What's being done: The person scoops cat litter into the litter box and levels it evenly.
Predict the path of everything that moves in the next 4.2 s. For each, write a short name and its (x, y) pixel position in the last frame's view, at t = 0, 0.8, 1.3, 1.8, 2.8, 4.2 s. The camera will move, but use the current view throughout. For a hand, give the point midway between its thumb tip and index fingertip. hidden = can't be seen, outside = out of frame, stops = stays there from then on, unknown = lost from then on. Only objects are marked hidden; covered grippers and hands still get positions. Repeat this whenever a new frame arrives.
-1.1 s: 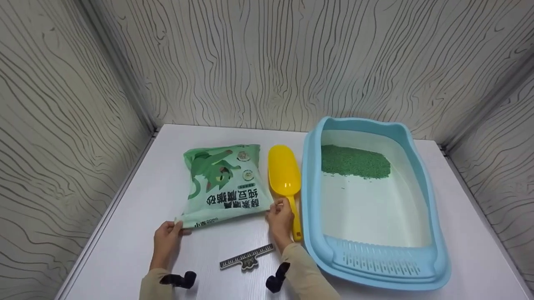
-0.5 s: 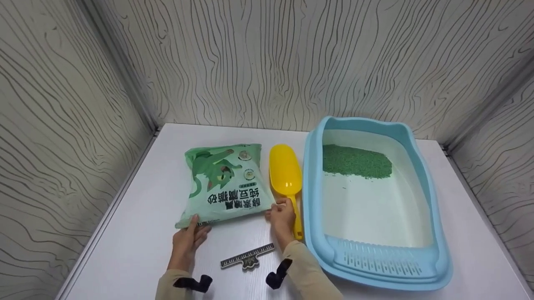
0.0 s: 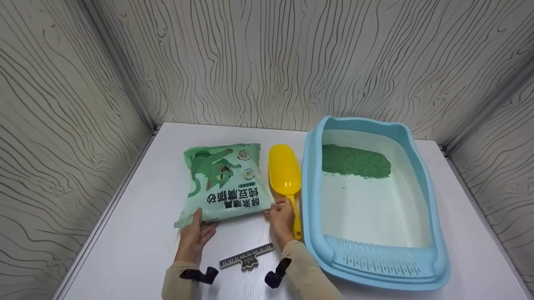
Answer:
left hand: (207, 218) (202, 219) (203, 232) (201, 229) (198, 226) (205, 230)
right hand: (281, 211) (281, 210) (280, 210) (280, 210) (278, 214) (258, 275)

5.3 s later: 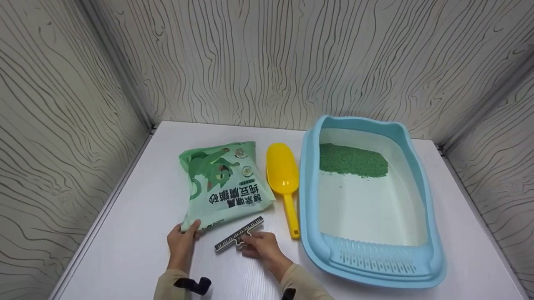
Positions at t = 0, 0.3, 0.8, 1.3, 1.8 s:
long metal sealing clip: (239, 235) (239, 230) (238, 223) (235, 216) hidden
right hand: (249, 244) (248, 241) (247, 235) (245, 227) unknown

